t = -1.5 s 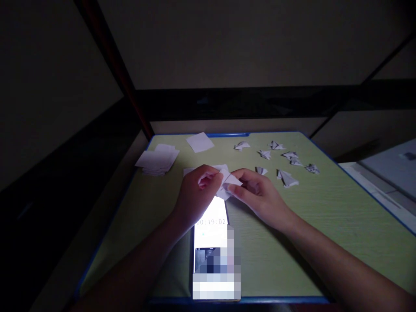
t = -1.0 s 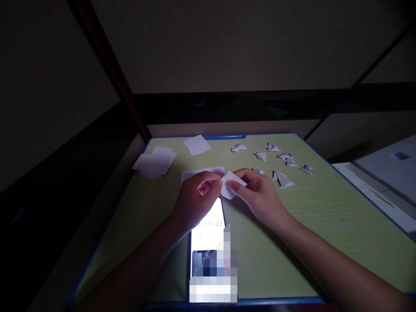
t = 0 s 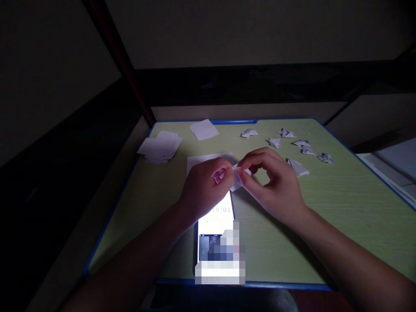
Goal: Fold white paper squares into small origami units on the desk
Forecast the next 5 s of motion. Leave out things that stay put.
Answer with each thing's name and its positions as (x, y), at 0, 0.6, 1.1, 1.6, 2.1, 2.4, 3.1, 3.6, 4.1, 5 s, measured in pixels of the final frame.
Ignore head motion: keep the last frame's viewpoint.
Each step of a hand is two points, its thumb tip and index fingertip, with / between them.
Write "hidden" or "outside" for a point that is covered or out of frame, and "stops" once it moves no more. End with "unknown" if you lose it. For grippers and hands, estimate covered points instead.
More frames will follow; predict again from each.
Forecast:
partly folded white paper square: (239, 177) (237, 178) (239, 174) (240, 174) (237, 171) (236, 171) (241, 178) (241, 179) (243, 183) (247, 184)
left hand: (229, 172)/(230, 178) (227, 171)/(232, 176) (234, 170)/(237, 173) (233, 169)/(232, 176) (229, 168)/(227, 170) (228, 167)/(226, 171) (232, 171)/(232, 175) (232, 172)/(233, 176) (233, 174)/(232, 177) (236, 177)/(235, 183)
right hand: (238, 173)/(240, 174) (235, 177)/(232, 175) (242, 169)/(242, 163) (237, 173)/(235, 172) (241, 166)/(237, 175) (237, 170)/(235, 176) (232, 180)/(238, 180) (234, 181)/(244, 183) (235, 176)/(247, 183) (240, 174)/(242, 180)

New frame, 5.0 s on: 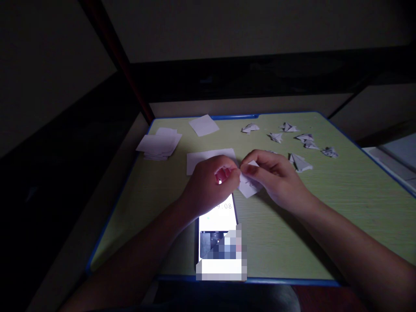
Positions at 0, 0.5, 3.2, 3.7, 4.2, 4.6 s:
partly folded white paper square: (249, 180) (244, 174) (241, 170) (241, 170) (246, 155) (233, 160)
right hand: (241, 169)/(243, 175) (237, 172)/(241, 175) (241, 160)/(242, 169) (242, 159)/(242, 168) (252, 149)/(248, 156) (245, 168)/(232, 160)

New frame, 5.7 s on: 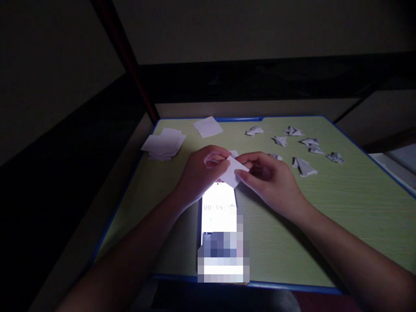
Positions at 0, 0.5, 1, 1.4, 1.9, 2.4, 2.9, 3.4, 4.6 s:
partly folded white paper square: (231, 171) (231, 165) (209, 156) (207, 160) (209, 161) (209, 161) (210, 161) (209, 161) hidden
left hand: (230, 164)/(229, 158) (227, 163)/(225, 160) (205, 150)/(203, 148) (207, 155)/(208, 150) (207, 163)/(206, 152) (213, 168)/(207, 151) (212, 167)/(208, 151) (204, 156)/(202, 148) unknown
right hand: (237, 172)/(236, 162) (242, 168)/(243, 151) (232, 181)/(224, 167) (241, 172)/(234, 161) (247, 166)/(241, 156) (246, 166)/(240, 158) (248, 165)/(241, 157) (248, 165)/(241, 158) (242, 167)/(238, 156)

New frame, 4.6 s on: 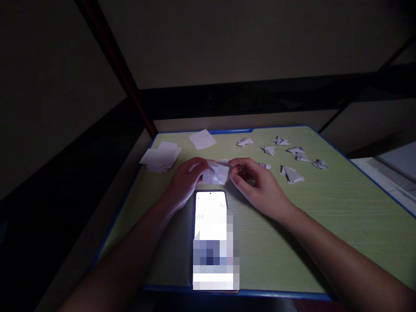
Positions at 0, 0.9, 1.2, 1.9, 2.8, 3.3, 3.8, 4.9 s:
partly folded white paper square: hidden (219, 172) (221, 172) (207, 163) (205, 172) (206, 175) (206, 174) (223, 184)
right hand: (231, 177)/(228, 167) (234, 178)/(228, 179) (235, 174)/(229, 172) (235, 171)/(232, 172) (237, 170)/(233, 171) (237, 172)/(233, 171) (236, 172)/(233, 172) (231, 176)/(231, 178)

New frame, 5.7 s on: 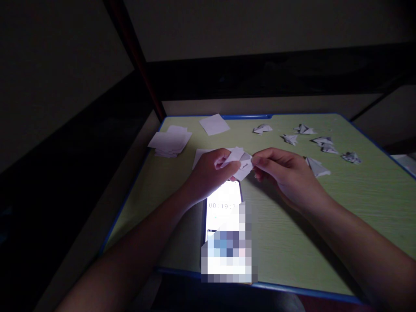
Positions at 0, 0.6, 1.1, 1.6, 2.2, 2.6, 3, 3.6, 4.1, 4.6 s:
partly folded white paper square: (240, 163) (242, 157) (243, 156) (242, 159) (248, 166) (245, 156) (247, 165) (243, 170) (245, 161) (247, 169)
left hand: (241, 166)/(235, 171) (237, 165)/(233, 144) (243, 169)/(245, 153) (239, 161)/(242, 164) (246, 167)/(244, 173) (245, 161)/(241, 160) (239, 162)/(237, 160) (236, 161)/(238, 157) (234, 159)/(235, 155) (239, 160)/(240, 160)
right hand: (253, 160)/(252, 165) (252, 161)/(254, 168) (254, 159)/(254, 167) (253, 163)/(252, 152) (253, 165)/(253, 159) (253, 161)/(260, 154) (251, 162)/(250, 158) (249, 167)/(246, 162) (253, 166)/(254, 165) (251, 167)/(251, 166)

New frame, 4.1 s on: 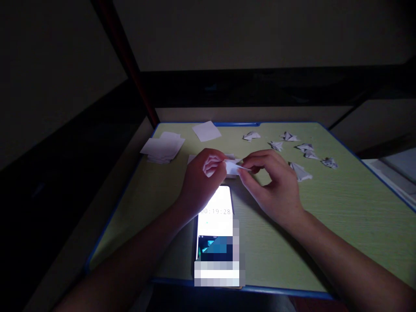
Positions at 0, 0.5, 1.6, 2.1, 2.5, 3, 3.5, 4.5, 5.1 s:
partly folded white paper square: (234, 167) (236, 175) (233, 177) (234, 178) (230, 178) (226, 175) (225, 173) (232, 172) (228, 174)
left hand: (224, 166)/(224, 162) (228, 167)/(229, 167) (227, 168)/(232, 167) (228, 168)/(230, 169) (224, 169)/(228, 169) (220, 164)/(225, 167) (221, 162)/(222, 170) (227, 164)/(229, 164) (227, 161)/(228, 163)
right hand: (242, 172)/(242, 172) (239, 173)/(239, 173) (236, 174)/(238, 174) (235, 174)/(237, 174) (233, 176)/(231, 176) (232, 180)/(224, 175) (232, 178)/(223, 175) (234, 172)/(234, 169) (229, 176)/(232, 175)

